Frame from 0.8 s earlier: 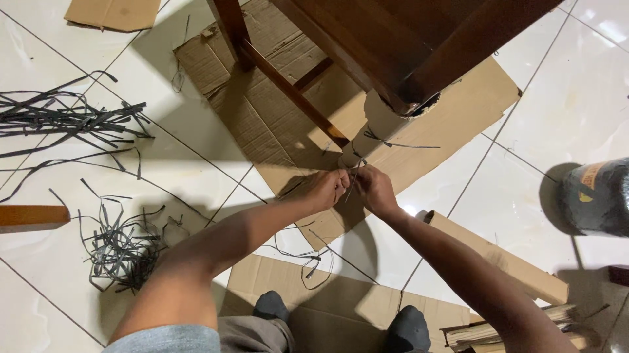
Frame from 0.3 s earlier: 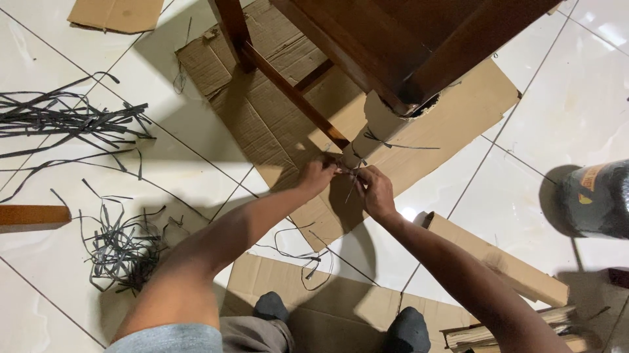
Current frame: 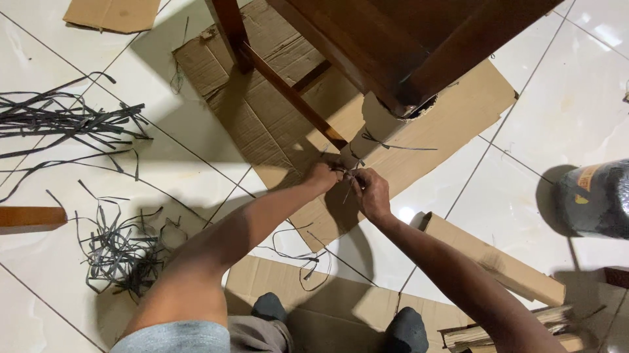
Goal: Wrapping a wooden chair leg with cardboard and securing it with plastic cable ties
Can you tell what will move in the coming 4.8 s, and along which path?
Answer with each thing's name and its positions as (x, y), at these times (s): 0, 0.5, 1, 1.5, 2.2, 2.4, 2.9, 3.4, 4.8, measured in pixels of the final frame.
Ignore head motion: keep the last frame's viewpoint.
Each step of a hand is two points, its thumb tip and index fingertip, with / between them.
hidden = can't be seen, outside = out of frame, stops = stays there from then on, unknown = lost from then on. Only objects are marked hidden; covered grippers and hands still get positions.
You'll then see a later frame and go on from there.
dark wooden chair: (376, 45) (376, 45) (376, 45) (376, 45) (376, 45) (376, 45) (376, 45) (376, 45) (377, 23)
black plastic tie: (349, 175) (351, 172) (350, 171) (351, 171) (352, 173) (352, 174) (355, 176) (358, 184) (358, 184)
left hand: (337, 174)/(335, 181) (349, 170)/(344, 179) (348, 172)/(343, 178) (342, 175)/(340, 177) (341, 169)/(336, 173) (345, 163)/(334, 166) (349, 161)/(333, 157) (313, 140)/(309, 135) outside
right hand: (351, 179)/(352, 179) (351, 177)/(353, 174) (351, 182)/(351, 177) (351, 179)/(351, 174) (354, 179)/(355, 177) (360, 181)/(359, 177) (359, 188)/(358, 183) (380, 171)/(382, 166) (422, 75)/(506, 36)

